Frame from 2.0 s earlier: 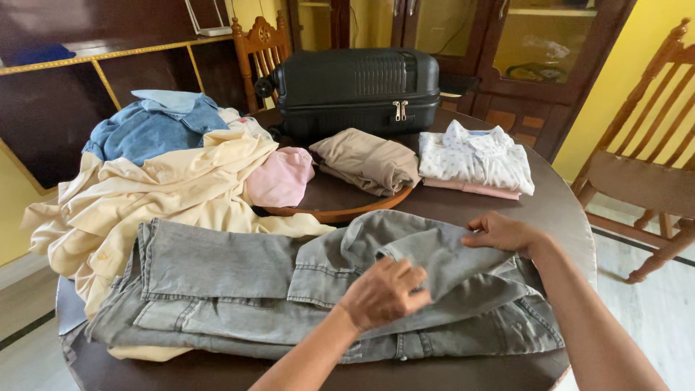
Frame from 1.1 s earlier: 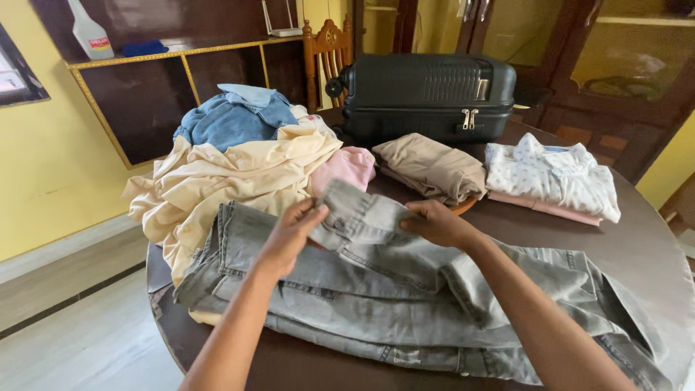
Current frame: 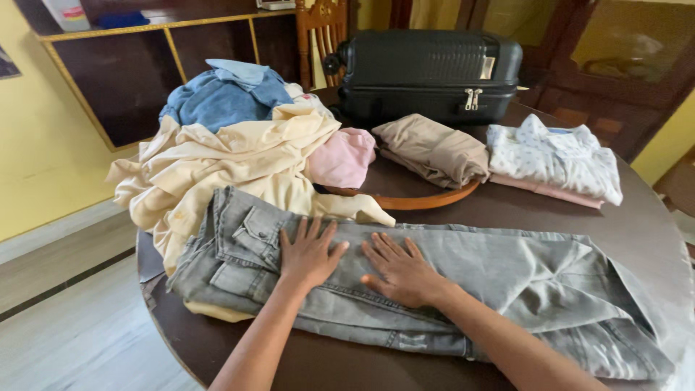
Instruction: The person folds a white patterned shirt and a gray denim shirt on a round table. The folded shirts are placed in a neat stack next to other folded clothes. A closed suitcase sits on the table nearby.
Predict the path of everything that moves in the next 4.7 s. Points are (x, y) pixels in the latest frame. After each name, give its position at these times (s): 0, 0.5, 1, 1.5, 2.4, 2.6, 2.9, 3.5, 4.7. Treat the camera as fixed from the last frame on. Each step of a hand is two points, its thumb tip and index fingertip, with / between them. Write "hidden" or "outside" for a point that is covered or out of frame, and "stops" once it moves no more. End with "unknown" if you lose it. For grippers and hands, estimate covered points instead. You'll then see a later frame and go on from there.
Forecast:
gray denim shirt: (418, 288) (394, 284) (399, 275) (415, 277) (407, 278) (409, 277) (407, 277) (438, 274) (483, 278)
left hand: (346, 242)/(334, 216) (348, 248)/(332, 221) (383, 250)/(374, 222) (355, 255)/(341, 230) (222, 253)/(201, 248) (232, 258)/(209, 240) (238, 253)/(215, 253) (333, 223)/(325, 202) (390, 246)/(377, 212)
right hand: (364, 283)/(365, 244) (485, 265)/(492, 236) (469, 245)/(486, 222) (390, 245)/(400, 213) (254, 286)/(271, 235) (243, 278)/(264, 235) (250, 267)/(263, 239) (361, 228)/(339, 222) (385, 236)/(361, 218)

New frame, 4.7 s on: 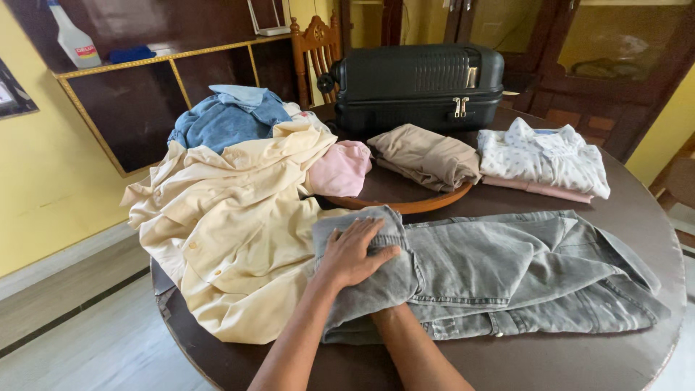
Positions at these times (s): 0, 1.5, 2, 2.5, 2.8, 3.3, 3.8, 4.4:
gray denim shirt: (483, 277) (486, 273) (474, 275) (473, 278) (473, 275) (514, 275) (513, 279) (519, 281)
left hand: (391, 249)/(377, 218) (353, 220)/(352, 199) (333, 226)/(338, 224) (338, 248)/(324, 223) (347, 242)/(345, 214) (473, 207)/(465, 198) (492, 249)/(473, 235) (497, 248)/(479, 232)
right hand: (386, 242)/(362, 226) (387, 276)/(404, 249) (384, 282)/(402, 251) (384, 285)/(402, 254) (386, 283)/(400, 256) (467, 259)/(430, 252) (493, 273)/(455, 260) (552, 265)/(513, 251)

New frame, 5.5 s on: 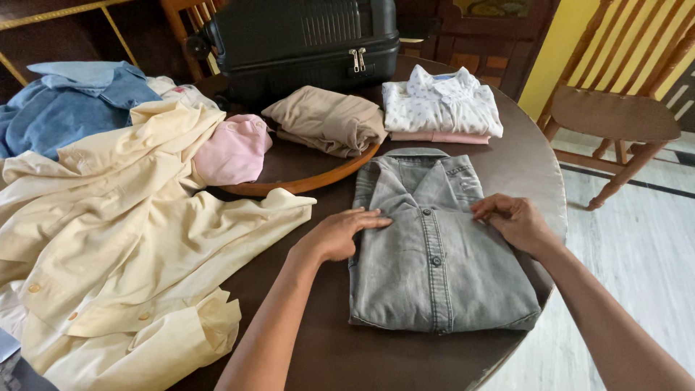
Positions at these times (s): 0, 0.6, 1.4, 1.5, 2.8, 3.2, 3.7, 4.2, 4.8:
gray denim shirt: (434, 244) (433, 232) (422, 195) (422, 195) (422, 203) (436, 218) (442, 223) (443, 240) (441, 189)
left hand: (342, 241)/(389, 221) (354, 232)/(369, 216) (382, 196)/(376, 175) (378, 196)/(377, 177) (381, 204)/(342, 167) (396, 229)/(384, 222) (383, 186)/(370, 182) (386, 202)/(355, 179) (388, 140)/(371, 117)
right hand: (488, 219)/(474, 216) (486, 233)/(474, 222) (474, 188)/(473, 170) (472, 188)/(468, 174) (463, 187)/(475, 166) (479, 171)/(496, 147) (473, 180)/(487, 154) (483, 201)/(502, 190) (484, 147)/(484, 118)

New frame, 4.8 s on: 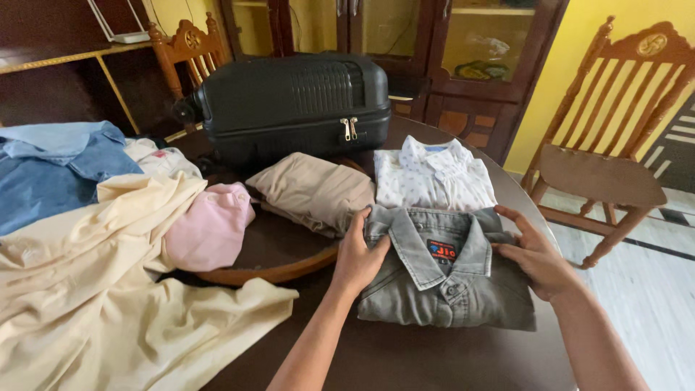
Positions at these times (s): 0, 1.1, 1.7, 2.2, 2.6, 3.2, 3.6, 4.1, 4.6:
gray denim shirt: (443, 269) (432, 184) (404, 177) stops
cream button-up shirt: (98, 293) (98, 293) (98, 293) (196, 312) (152, 268) (173, 272) (180, 265) (219, 267) (219, 247)
blue denim shirt: (57, 174) (57, 174) (57, 174) (57, 174) (57, 174) (54, 187) (45, 184) (135, 193) (156, 200)
left hand: (387, 236)/(368, 207) (359, 190)/(359, 177) (172, 260)/(136, 230) (128, 202)/(127, 195) outside (28, 209)/(8, 216) (73, 180)/(82, 181) (85, 179)/(93, 176) (139, 161)/(151, 165)
right hand: (495, 248)/(492, 211) (410, 153)/(414, 143) (200, 225)/(194, 170) (159, 239)/(158, 232) (62, 147)/(67, 136) (96, 182)/(108, 140) (90, 230)/(102, 193) (177, 208)/(188, 200) (141, 209)/(148, 199)

